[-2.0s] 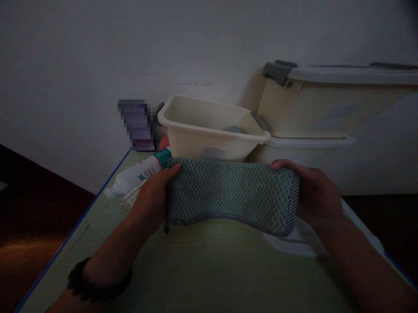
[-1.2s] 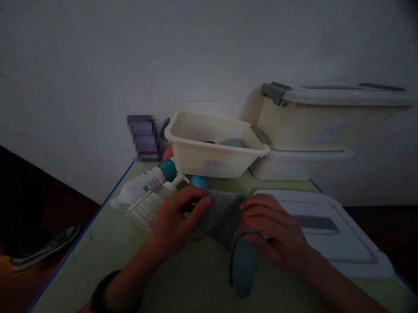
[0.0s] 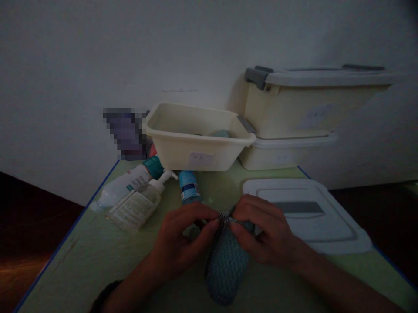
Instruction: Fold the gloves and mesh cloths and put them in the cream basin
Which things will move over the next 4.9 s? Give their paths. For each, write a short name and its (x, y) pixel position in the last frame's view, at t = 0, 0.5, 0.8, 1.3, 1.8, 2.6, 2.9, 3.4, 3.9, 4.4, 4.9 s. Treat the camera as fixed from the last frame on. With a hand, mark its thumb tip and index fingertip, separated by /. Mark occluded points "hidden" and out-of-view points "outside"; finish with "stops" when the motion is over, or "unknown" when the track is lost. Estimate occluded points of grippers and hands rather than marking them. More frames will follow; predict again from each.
green mesh cloth with checkered trim: (227, 259) (229, 259) (233, 256) (222, 260) (224, 260) (227, 247) (227, 246) (239, 219) (228, 199) (223, 200) (225, 206)
left hand: (218, 221)/(222, 225) (216, 221)/(218, 224) (218, 224)/(219, 227) (216, 223)/(219, 226) (217, 225)/(222, 225) (217, 222)/(227, 211) (218, 224)/(228, 213) (227, 241)/(221, 216) (197, 213)/(201, 210) (193, 204)/(195, 207) (200, 213)/(199, 209)
right hand: (233, 224)/(236, 232) (236, 233)/(227, 232) (233, 233)/(234, 238) (229, 230)/(226, 228) (228, 229)/(229, 228) (231, 215)/(236, 213) (236, 213)/(238, 209) (267, 189)/(270, 186) (266, 188)/(271, 185) (253, 193)/(264, 166) (259, 196)/(263, 190)

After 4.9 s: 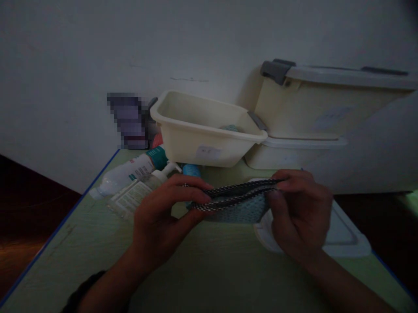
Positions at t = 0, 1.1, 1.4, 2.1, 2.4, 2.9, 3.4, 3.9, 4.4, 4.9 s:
green mesh cloth with checkered trim: (236, 202) (236, 201) (239, 202) (229, 208) (225, 205) (215, 195) (227, 202) (238, 204) (228, 203) (223, 221)
left hand: (209, 207)/(210, 203) (207, 199)/(208, 193) (207, 202)/(210, 199) (201, 200)/(195, 198) (200, 196)/(197, 196) (190, 189)/(189, 192) (200, 199)/(193, 198) (213, 210)/(213, 209) (203, 199)/(203, 200) (206, 199)/(207, 189)
right hand: (270, 194)/(278, 188) (271, 190)/(276, 186) (270, 188)/(275, 184) (259, 193)/(263, 186) (261, 193)/(263, 188) (248, 203)/(250, 199) (256, 189)/(265, 191) (258, 194)/(269, 192) (257, 192)/(268, 194) (238, 214)/(240, 198)

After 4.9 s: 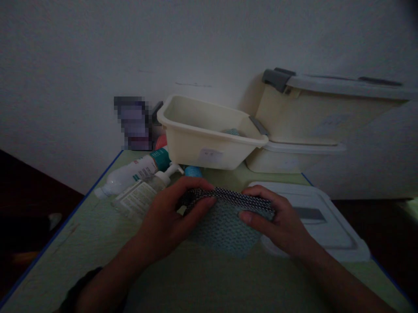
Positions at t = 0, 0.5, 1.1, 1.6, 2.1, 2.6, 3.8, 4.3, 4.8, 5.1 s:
green mesh cloth with checkered trim: (225, 222) (233, 207) (234, 210) (219, 243) (223, 224) (225, 221) (232, 220) (223, 193) (225, 116) (227, 119)
left hand: (209, 200)/(210, 190) (216, 210)/(216, 189) (216, 204)/(210, 194) (218, 214)/(217, 214) (212, 200)/(206, 198) (215, 210)/(215, 203) (222, 222)/(226, 209) (209, 193)/(194, 167) (197, 144)/(203, 63) (204, 145)/(212, 86)
right hand: (240, 215)/(241, 200) (266, 201)/(249, 189) (250, 197)/(244, 200) (242, 221)/(228, 209) (240, 206)/(238, 204) (242, 210)/(238, 206) (248, 197)/(247, 193) (239, 203)/(258, 159) (259, 124)/(242, 88) (248, 153)/(246, 90)

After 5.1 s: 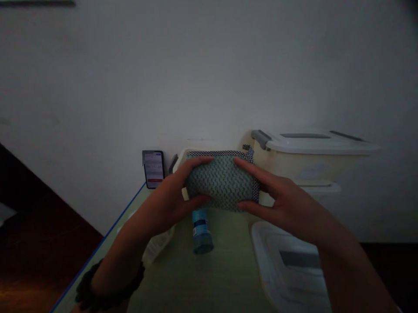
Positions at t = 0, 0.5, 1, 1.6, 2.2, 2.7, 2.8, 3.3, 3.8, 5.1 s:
green mesh cloth with checkered trim: (223, 179) (224, 179) (230, 186) (239, 213) (226, 242) (230, 236) (233, 231) (246, 211) (246, 213) (246, 207)
left hand: (208, 197)/(211, 159) (205, 190)/(204, 159) (210, 191)/(206, 175) (234, 227)/(234, 195) (241, 229)/(242, 211) (240, 234)/(248, 206) (242, 240)/(243, 194) (232, 223)/(246, 208) (237, 229)/(233, 205) (225, 210)/(217, 216)
right hand: (240, 204)/(234, 159) (244, 198)/(236, 173) (251, 196)/(243, 189) (248, 218)/(238, 210) (241, 227)/(238, 224) (247, 240)/(249, 230) (248, 228)/(250, 220) (253, 217)/(252, 189) (261, 205)/(273, 195) (265, 184)/(278, 188)

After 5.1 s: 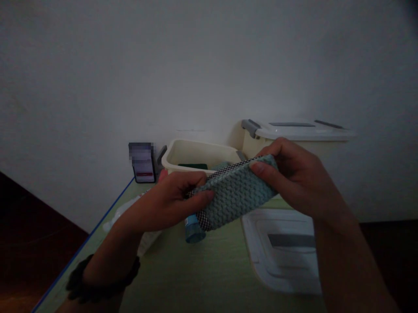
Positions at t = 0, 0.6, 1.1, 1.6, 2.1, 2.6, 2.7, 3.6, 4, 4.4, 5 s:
green mesh cloth with checkered trim: (234, 191) (220, 199) (219, 187) (218, 182) (218, 174) (228, 164) (232, 155) (221, 160) (220, 160) (222, 155) (212, 156)
cream plastic basin with gray latches: (204, 163) (204, 163) (204, 163) (204, 163) (204, 163) (204, 163) (204, 163) (203, 174) (203, 175) (204, 173) (205, 169)
left hand: (213, 196)/(206, 203) (220, 214)/(219, 182) (211, 196)/(209, 183) (206, 180)/(202, 165) (204, 171)/(199, 160) (202, 168)/(201, 167) (207, 177)/(202, 164) (182, 154)/(170, 143) (180, 163)/(163, 152) (174, 171)/(172, 165) (170, 170)/(169, 157)
right hand: (251, 168)/(264, 172) (221, 180)/(236, 182) (230, 194)/(226, 180) (225, 186)/(223, 184) (226, 182)/(228, 185) (239, 157)/(240, 157) (245, 151)/(246, 151) (233, 156)/(234, 157) (232, 156)/(233, 155) (232, 156)/(237, 153) (228, 163)/(226, 154)

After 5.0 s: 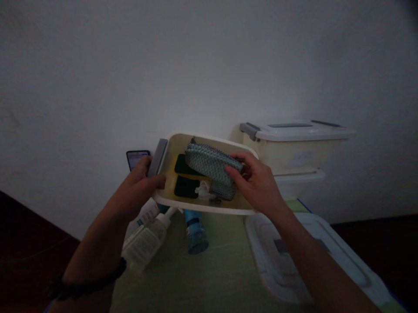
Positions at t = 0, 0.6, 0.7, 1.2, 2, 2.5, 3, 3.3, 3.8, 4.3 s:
green mesh cloth with checkered trim: (212, 162) (221, 165) (219, 166) (212, 176) (212, 182) (213, 181) (221, 174) (222, 178) (217, 201) (220, 211)
left hand: (168, 178)/(167, 164) (174, 172)/(168, 168) (175, 172)/(168, 168) (188, 178)/(189, 154) (194, 183)/(199, 178) (186, 179)/(191, 191) (206, 206)/(188, 143) (208, 192)/(216, 183) (215, 201)/(208, 187) (215, 207)/(216, 191)
right hand: (228, 169)/(226, 159) (234, 164)/(232, 156) (232, 165)/(230, 157) (226, 173)/(222, 165) (222, 188)/(224, 181) (237, 174)/(232, 178) (241, 162)/(239, 147) (234, 166)/(227, 154) (222, 204)/(216, 190) (226, 207)/(219, 201)

